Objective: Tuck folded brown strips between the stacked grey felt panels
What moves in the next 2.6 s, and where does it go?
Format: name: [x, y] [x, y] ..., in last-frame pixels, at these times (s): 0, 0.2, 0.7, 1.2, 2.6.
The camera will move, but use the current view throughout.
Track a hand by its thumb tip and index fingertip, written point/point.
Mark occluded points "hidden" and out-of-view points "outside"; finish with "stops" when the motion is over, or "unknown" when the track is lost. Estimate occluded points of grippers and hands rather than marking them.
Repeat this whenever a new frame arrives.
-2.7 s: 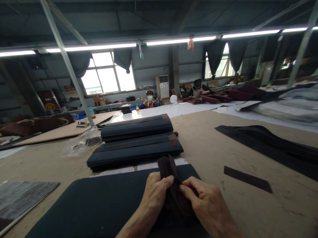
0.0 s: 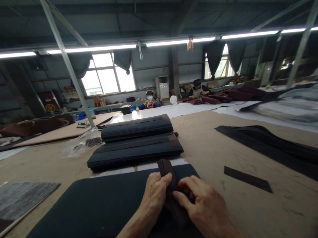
stack of dark grey-green fabric panels with brown end strips: [119, 203] [120, 203] [120, 202] [121, 203] [128, 199]
left hand: [173, 173]/[173, 185] [173, 173]/[173, 185] [172, 173]/[173, 185] [174, 172]/[173, 185] [187, 199]/[181, 195]
right hand: [178, 188]/[181, 189] [182, 188]/[182, 194] [198, 176]/[196, 178] [180, 189]/[181, 193] [184, 185]/[181, 175]

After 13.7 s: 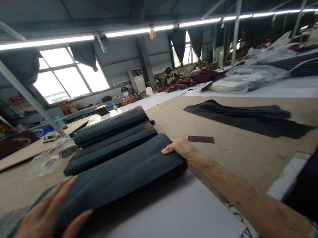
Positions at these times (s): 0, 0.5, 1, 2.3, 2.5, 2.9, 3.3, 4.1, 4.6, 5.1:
stack of dark grey-green fabric panels with brown end strips: [114, 180] [110, 183] [112, 179] [107, 180] [107, 181] [107, 182] [108, 177] stops
right hand: [163, 152]/[164, 148] [161, 148]/[160, 146] [161, 150]/[158, 144] [150, 149]/[149, 147] [152, 149]/[150, 148] [163, 144]/[158, 141] [156, 151]/[156, 154] [157, 148]/[159, 156] [153, 150]/[157, 157] [160, 138]/[163, 141]

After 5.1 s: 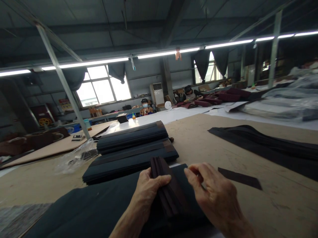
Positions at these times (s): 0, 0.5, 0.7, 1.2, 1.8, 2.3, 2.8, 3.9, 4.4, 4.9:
left hand: [171, 176]/[167, 172] [171, 176]/[167, 172] [172, 176]/[168, 173] [171, 175]/[167, 172] [171, 175]/[167, 171] [168, 174]/[167, 171] [169, 174]/[167, 172] [168, 175]/[167, 173] [167, 171]/[168, 173] [168, 175]/[168, 176]
right hand: [188, 170]/[190, 173] [192, 172]/[189, 180] [177, 183]/[182, 190] [193, 169]/[192, 171] [196, 170]/[194, 177] [178, 181]/[180, 194] [174, 184]/[181, 195] [199, 173]/[195, 174] [177, 184]/[179, 193] [193, 170]/[192, 166]

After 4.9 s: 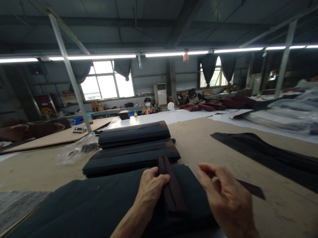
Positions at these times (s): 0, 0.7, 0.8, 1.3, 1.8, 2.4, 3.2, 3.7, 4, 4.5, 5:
right hand: [199, 173]/[197, 169] [191, 179]/[190, 179] [177, 186]/[183, 192] [198, 175]/[195, 171] [180, 184]/[183, 197] [177, 188]/[182, 196] [177, 187]/[181, 196] [200, 175]/[197, 173] [177, 188]/[182, 196] [184, 184]/[184, 196] [185, 185]/[185, 195]

